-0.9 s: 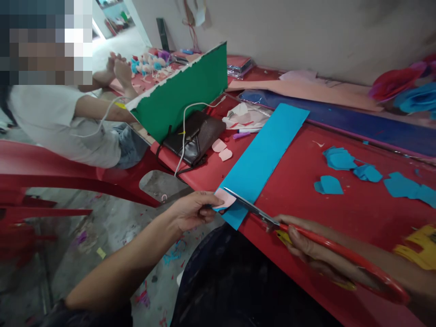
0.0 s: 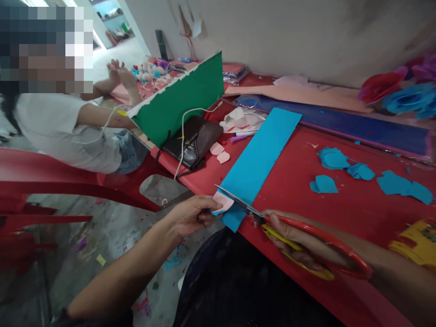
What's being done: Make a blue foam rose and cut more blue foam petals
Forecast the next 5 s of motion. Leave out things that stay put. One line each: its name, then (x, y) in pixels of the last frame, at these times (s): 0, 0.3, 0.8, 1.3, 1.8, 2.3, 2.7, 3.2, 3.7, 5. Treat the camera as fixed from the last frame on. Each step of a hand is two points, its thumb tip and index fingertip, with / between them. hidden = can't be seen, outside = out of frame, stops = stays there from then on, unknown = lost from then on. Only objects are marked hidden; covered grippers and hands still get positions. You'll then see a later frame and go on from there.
red and yellow handled scissors: (274, 223) (268, 221) (292, 216) (432, 253) (354, 294) (326, 283) (331, 292) (334, 294) (342, 294) hidden
pink petal template: (223, 202) (222, 203) (237, 219) (323, 234) (287, 207) (282, 217) (284, 219) (281, 218) (294, 238) (295, 237)
small stack of blue foam petals: hidden hidden (236, 205) (331, 218) (301, 214) (305, 216) (295, 221) (291, 220) (301, 236) (301, 230)
left hand: (223, 206)/(212, 207) (222, 207)/(212, 208) (238, 225)/(243, 204) (337, 244)/(318, 221) (310, 206)/(295, 205) (309, 222)/(289, 219) (311, 226)/(292, 216) (305, 224)/(290, 217) (321, 250)/(308, 240) (310, 252)/(306, 241)
right hand: (263, 213)/(268, 235) (253, 219)/(265, 235) (271, 231)/(268, 214) (355, 250)/(371, 223) (321, 314)/(337, 261) (302, 301)/(319, 257) (309, 305)/(308, 262) (353, 326)/(317, 281) (324, 312)/(330, 275) unknown

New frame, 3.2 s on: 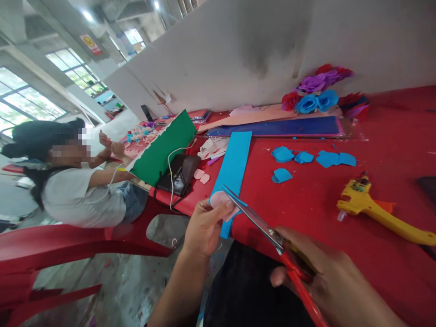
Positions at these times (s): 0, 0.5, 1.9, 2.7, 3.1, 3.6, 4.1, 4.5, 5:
red and yellow handled scissors: (283, 249) (291, 248) hidden (307, 209) (295, 242) (296, 251) (302, 257) (315, 265) (316, 258)
pink petal template: (223, 203) (234, 213) (240, 214) (263, 221) (244, 211) (245, 213) (244, 217) (245, 223) (243, 222)
small stack of blue foam petals: (230, 203) (238, 210) (243, 209) (265, 213) (247, 202) (247, 205) (248, 213) (247, 219) (245, 218)
left hand: (234, 201)/(232, 201) (248, 214)/(244, 212) (250, 220)/(248, 215) (268, 217)/(266, 215) (248, 205)/(245, 205) (248, 207)/(243, 206) (250, 211)/(244, 208) (254, 219)/(247, 218) (253, 221)/(248, 218)
right hand: (301, 269)/(268, 243) (286, 269)/(278, 237) unknown

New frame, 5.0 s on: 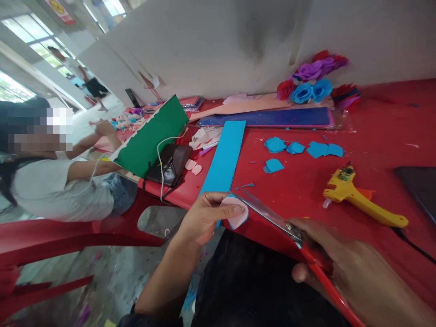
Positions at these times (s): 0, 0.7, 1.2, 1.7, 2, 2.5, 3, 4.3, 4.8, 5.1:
red and yellow handled scissors: (302, 243) (298, 242) (303, 247) (312, 248) (301, 216) (280, 202) (287, 231) (297, 228) (268, 190) (266, 190)
pink petal template: (235, 212) (237, 220) (237, 222) (235, 223) (237, 218) (239, 212) (238, 218) (236, 213) (240, 186) (248, 179)
small stack of blue foam petals: (236, 207) (238, 209) (238, 213) (230, 214) (232, 211) (240, 203) (233, 207) (236, 203) (248, 186) (255, 181)
left hand: (244, 210)/(240, 207) (247, 218)/(245, 211) (248, 224)/(248, 215) (245, 226)/(246, 222) (248, 220)/(248, 221) (250, 209)/(247, 207) (243, 215)/(241, 207) (245, 209)/(242, 204) (238, 178)/(240, 174) (247, 170)/(250, 168)
right hand: (297, 258)/(288, 231) (310, 251)/(281, 237) (318, 257)/(284, 237) (328, 256)/(292, 239) (277, 227)/(280, 209) (257, 214)/(263, 195) (278, 241)/(277, 221) (288, 231)/(283, 220) (273, 198)/(269, 188) (256, 181)/(255, 175)

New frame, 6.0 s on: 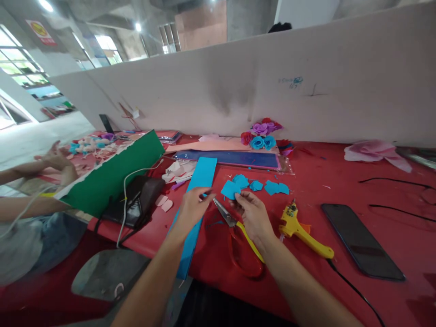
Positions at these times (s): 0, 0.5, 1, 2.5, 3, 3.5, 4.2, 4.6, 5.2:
pink petal template: (204, 196) hidden hidden hidden (209, 199) (209, 199) (201, 199) (208, 206) (206, 271)
long blue foam strip: (197, 188) (197, 188) (197, 188) (197, 188) (197, 188) (197, 188) (197, 188) (197, 188) (190, 202)
small stack of blue foam petals: (230, 190) (234, 187) (235, 191) (233, 189) (223, 182) stops
left hand: (214, 195)/(214, 192) (235, 186)/(234, 188) (234, 189)/(232, 188) (232, 187)/(228, 188) (222, 179)/(222, 178) (222, 174)/(224, 168) (195, 202)/(194, 201) (205, 206)/(204, 204) (172, 267)/(168, 261)
right hand: (235, 193)/(239, 195) (238, 194)/(235, 189) (236, 196)/(233, 193) (241, 193)/(238, 193) (225, 208)/(218, 207) (222, 214)/(215, 215) (232, 250)/(225, 250) (232, 252)/(230, 232) (208, 271)/(210, 274)

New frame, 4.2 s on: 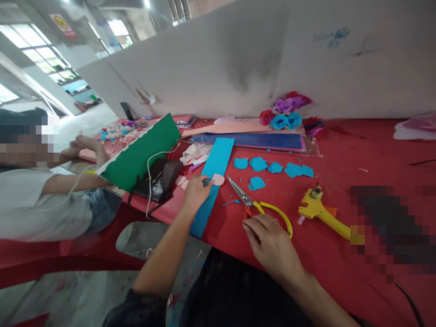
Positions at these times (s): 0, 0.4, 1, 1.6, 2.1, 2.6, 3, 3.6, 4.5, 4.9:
pink petal template: (218, 180) (225, 185) (223, 242) (203, 225) (201, 227) (197, 225) (202, 232) (218, 209) (228, 248) (223, 249)
long blue foam strip: (213, 177) (213, 177) (210, 181) (208, 178) (206, 179) (209, 178) (211, 181) (213, 184) (215, 188) (214, 192)
left hand: (212, 182)/(211, 182) (222, 185)/(221, 184) (193, 235)/(190, 231) (196, 238)/(193, 232) (194, 232)/(192, 227) (192, 231)/(190, 229) (197, 235)/(196, 232) (203, 242)/(202, 237) (200, 218)/(196, 222) (206, 231)/(203, 226)
right hand: (248, 226)/(242, 225) (249, 227)/(247, 209) (226, 241)/(227, 244) (205, 222)/(203, 219) (203, 223)/(202, 220) (206, 209)/(204, 214) (202, 225)/(203, 227) (220, 207)/(224, 207) (230, 245)/(231, 243) (225, 244)/(225, 241)

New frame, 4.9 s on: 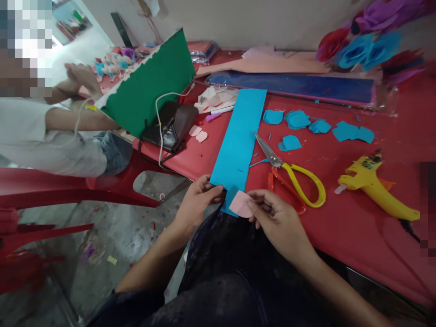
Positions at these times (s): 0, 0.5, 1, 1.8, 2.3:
pink petal template: (242, 204) (231, 206) (228, 202) (245, 208) (287, 182)
left hand: (227, 186)/(221, 181) (231, 193)/(230, 189) (230, 199)/(226, 187) (233, 173)/(228, 164) (261, 185)/(251, 195)
right hand: (248, 201)/(246, 198) (237, 201)/(234, 192) (242, 214)/(240, 208) (252, 207)/(250, 205) (297, 176)/(285, 172)

